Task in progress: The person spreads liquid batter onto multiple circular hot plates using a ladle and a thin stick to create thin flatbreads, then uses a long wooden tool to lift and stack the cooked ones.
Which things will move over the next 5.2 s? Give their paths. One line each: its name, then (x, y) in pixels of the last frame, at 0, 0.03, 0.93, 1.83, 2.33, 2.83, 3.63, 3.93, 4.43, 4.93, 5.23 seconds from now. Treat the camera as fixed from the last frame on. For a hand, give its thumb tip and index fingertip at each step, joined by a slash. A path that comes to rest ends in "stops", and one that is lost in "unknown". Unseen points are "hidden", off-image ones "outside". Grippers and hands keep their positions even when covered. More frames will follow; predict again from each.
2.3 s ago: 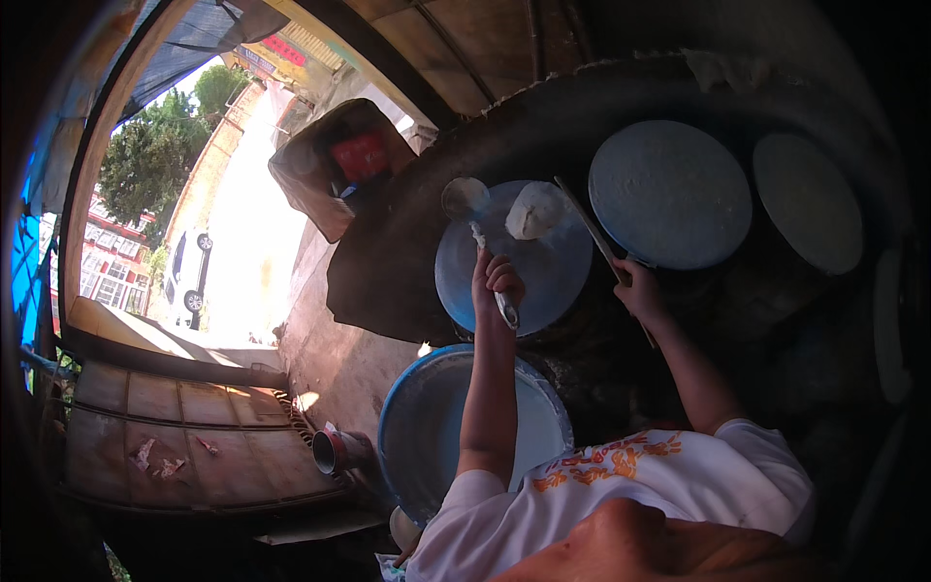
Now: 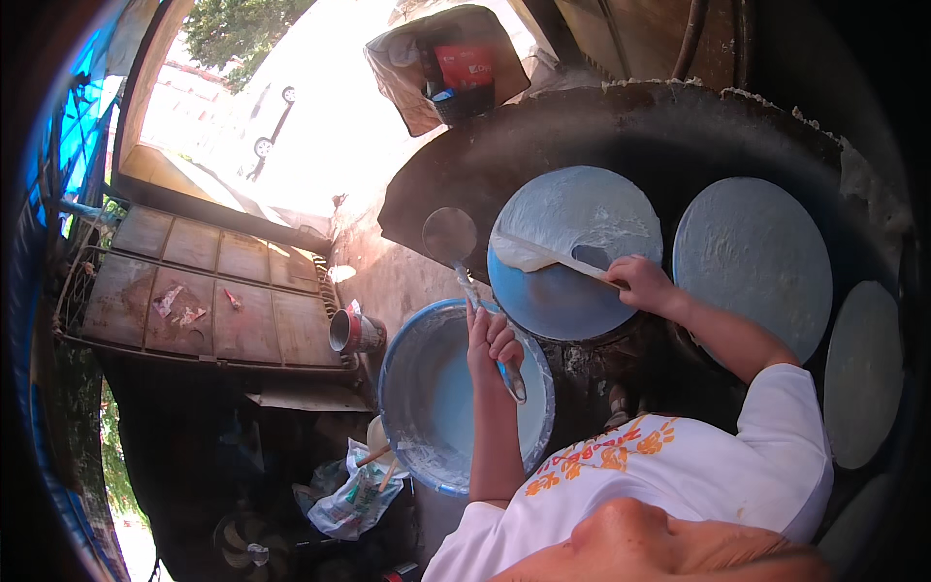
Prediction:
metal ladle: (464, 279) (464, 281) (452, 279) (404, 323) (358, 376) (381, 378) (511, 313) (540, 285) (543, 269) (538, 275) (563, 301)
long flat wooden spreader stick: (564, 260) (566, 261) (557, 225) (584, 297) (541, 337) (575, 358) (628, 306) (653, 281) (673, 286) (630, 293) (595, 311)
left hand: (478, 316)/(476, 313) (478, 314)/(475, 308) (467, 313)/(456, 294) (420, 372)/(429, 392) (380, 422)/(365, 388) (396, 418)/(388, 385) (503, 354)/(513, 319) (521, 335)/(527, 295) (530, 286)/(522, 316) (535, 277)/(524, 298) (564, 300)/(563, 315)
right hand: (618, 287)/(609, 281) (624, 276)/(614, 270) (625, 251)/(611, 244) (620, 368)/(616, 355) (539, 360)/(545, 356) (576, 390)/(581, 375) (651, 352)/(648, 338) (663, 332)/(663, 317) (678, 342)/(684, 322) (663, 336)/(662, 321) (609, 362)/(609, 347)

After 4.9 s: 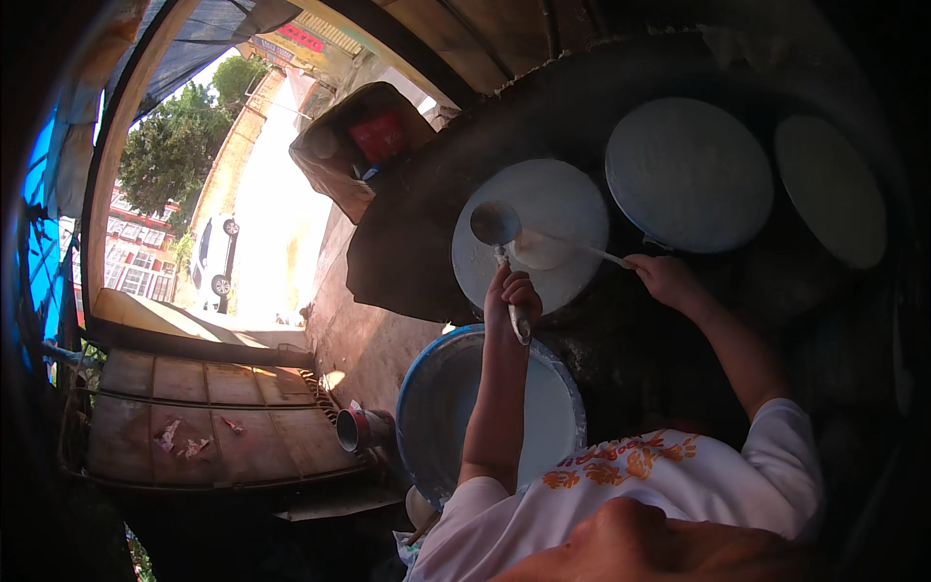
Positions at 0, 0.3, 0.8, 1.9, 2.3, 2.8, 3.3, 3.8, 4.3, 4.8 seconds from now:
metal ladle: (503, 262) (538, 285) (446, 370) hidden hidden hidden hidden hidden hidden hidden
long flat wooden spreader stick: (591, 250) (569, 283) (559, 261) hidden hidden hidden outside hidden hidden (878, 163)
left hand: (502, 267)/(500, 287) (538, 284)/(543, 297) (445, 383)/(448, 407) (830, 386)/(826, 383) (815, 383)/(810, 375) (809, 415)/(808, 405) (816, 458)/(812, 458) (814, 468)/(809, 465) (839, 231)/(838, 222) (822, 149)/(827, 131)
right hand: (637, 269)/(630, 260) (604, 320)/(598, 310) (601, 313)/(597, 295) unknown

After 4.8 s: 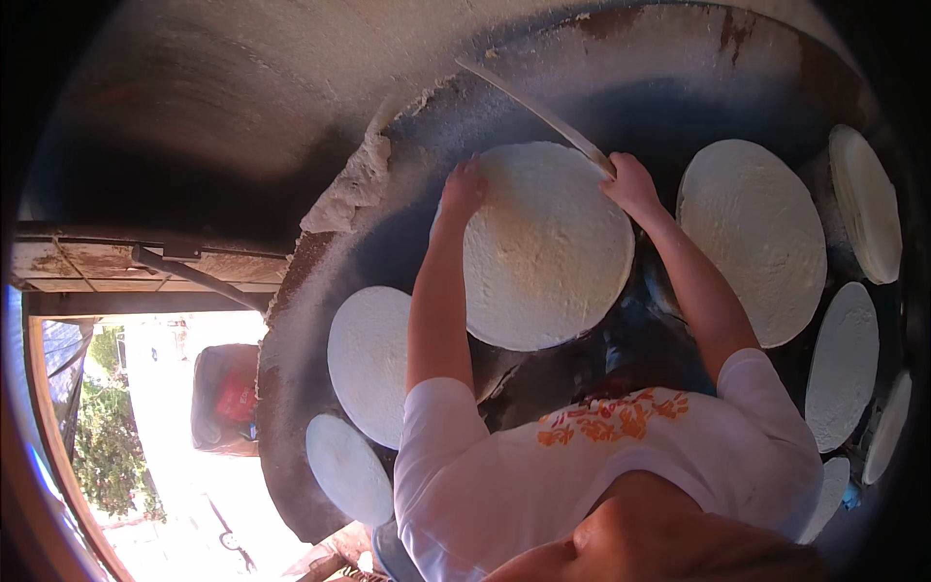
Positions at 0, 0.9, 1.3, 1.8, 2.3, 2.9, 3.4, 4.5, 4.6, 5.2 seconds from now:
long flat wooden spreader stick: (548, 116) (534, 125) (503, 143) (442, 207) (647, 143) (816, 475) (826, 522) (804, 556) (802, 557) (789, 573)
thin round flatbread: (543, 247) (542, 242) (539, 243) (529, 256) (546, 319) (756, 560) (775, 517) (780, 521) (781, 522) (784, 549)
thin round flatbread: (826, 496) (826, 496) (826, 496) (826, 496) (826, 496) (826, 496) hidden hidden hidden (785, 524)
left hand: (483, 182)/(475, 154) (490, 171)/(484, 170) (467, 182)/(464, 182) (423, 215)/(415, 204) (449, 295)/(441, 300) (775, 537)/(782, 540) (828, 472)/(830, 464) (820, 493)/(822, 489) (820, 495)/(823, 490) (818, 504)/(821, 512)
right hand: (606, 183)/(613, 173) (597, 176)/(602, 169) (594, 189)/(600, 186) (586, 210)/(588, 202) (642, 245)/(641, 220) (746, 532)/(750, 525) (784, 543)/(783, 549) (770, 568)/(767, 568) (766, 570)/(762, 570) (749, 579)/outside

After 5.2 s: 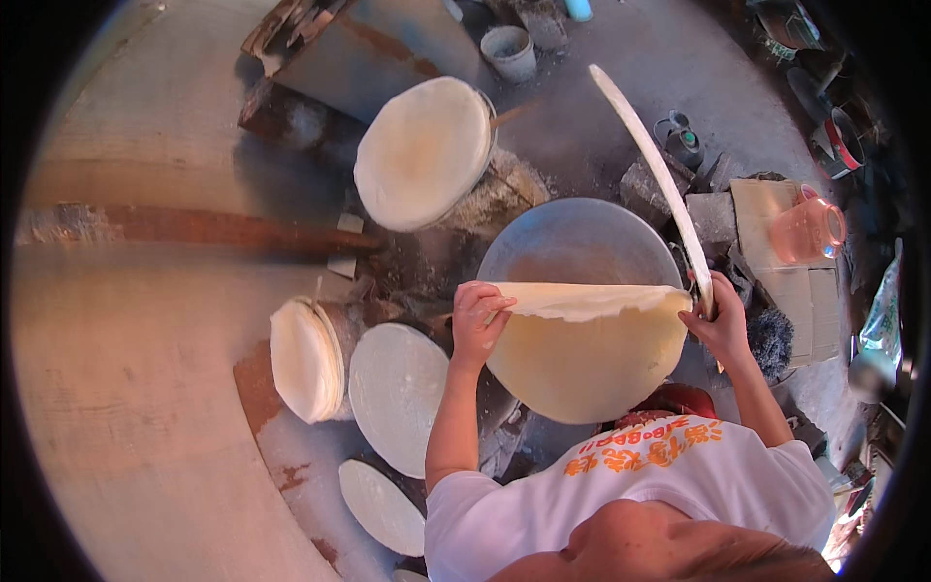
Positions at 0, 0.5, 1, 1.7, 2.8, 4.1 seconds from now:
long flat wooden spreader stick: (665, 178) (653, 191) (762, 236) (419, 41) (476, 557) outside
thin round flatbread: (585, 343) (581, 362) (573, 450) (303, 164) hidden hidden
thin round flatbread: (585, 301) (579, 350) (569, 458) hidden hidden hidden
left hand: (507, 308)/(509, 300) (523, 390)/(529, 383) (540, 510)/(539, 515) (316, 240)/(315, 231) outside (683, 581)/(683, 581)
right hand: (686, 315)/(695, 293) (691, 319)/(683, 287) (714, 366)/(728, 364) (417, 91)/(423, 83) (534, 532)/(538, 536) outside

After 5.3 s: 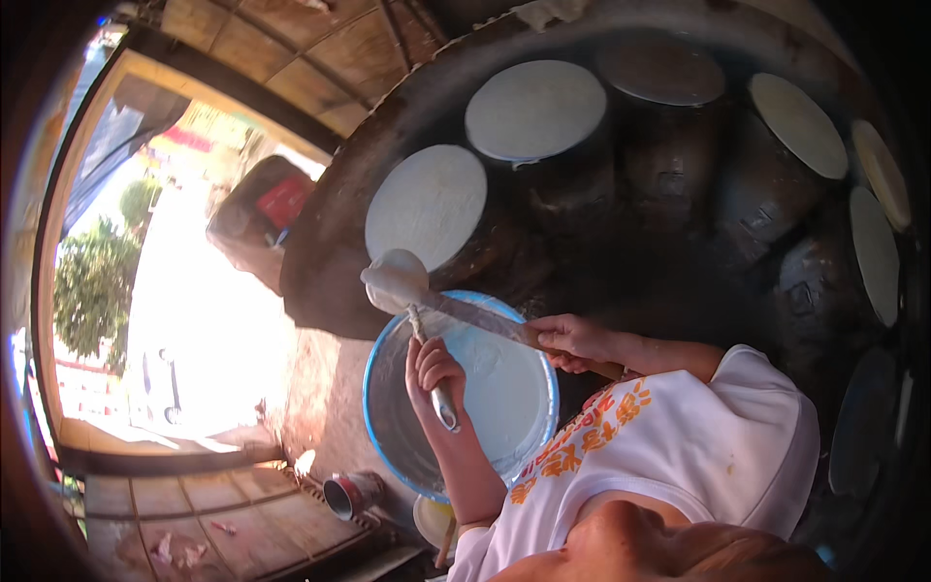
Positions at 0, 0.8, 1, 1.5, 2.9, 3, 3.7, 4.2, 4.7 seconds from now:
metal ladle: (416, 323) (733, 43) (716, 57) (679, 39) (630, 46) (632, 42) (646, 45) (630, 54) (619, 77)
long flat wooden spreader stick: (495, 323) (752, 126) (724, 115) (731, 109) (704, 69) (690, 59) (674, 69) (666, 72) (677, 78)
left hand: (411, 336)/(417, 361) (705, 51)/(707, 54) (696, 85)/(699, 68) (656, 59)/(664, 49) (626, 63)/(619, 56) (630, 59)/(620, 54) (664, 64)/(641, 55) (662, 74)/(635, 70) (658, 99)/(629, 92)
right hand: (542, 336)/(522, 334) (752, 158)/(751, 147) (722, 143)/(725, 134) (730, 143)/(735, 125) (720, 107)/(715, 95) (709, 95)/(702, 89) (702, 94)/(692, 88) (709, 96)/(698, 89) (724, 88)/(711, 83)

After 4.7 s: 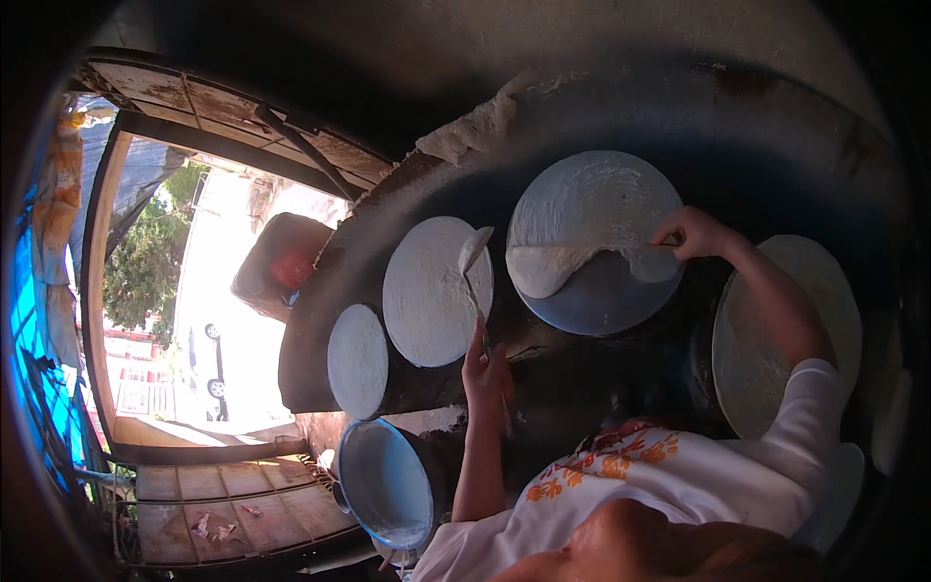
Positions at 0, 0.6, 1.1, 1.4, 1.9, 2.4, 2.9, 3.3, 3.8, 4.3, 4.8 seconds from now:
metal ladle: (474, 295) (516, 326) (571, 328) (468, 298) (407, 351) (496, 338) (538, 318) (553, 302) (554, 284) (514, 356) (434, 417)
long flat wooden spreader stick: (596, 244) (599, 258) (639, 281) (553, 309) (598, 321) (638, 294) (631, 307) (647, 286) (654, 348) (649, 307) (626, 346)
left hand: (502, 341)/(480, 319) (533, 386)/(518, 356) (568, 375)/(559, 343) (484, 352)/(473, 309) (403, 381)/(404, 407) (484, 342)/(473, 362) (518, 347)/(535, 337) (538, 319)/(548, 317) (563, 290)/(557, 297) (495, 362)/(489, 387) (444, 437)/(455, 438)
right hand: (675, 252)/(657, 242) (683, 262)/(659, 252) (706, 324)/(692, 306) (567, 344)/(569, 329) (585, 343)/(599, 327) (635, 353)/(641, 336) (646, 356)/(650, 335) (669, 345)/(676, 326) (645, 392)/(647, 384) (656, 351)/(665, 335) (635, 401)/(643, 385)

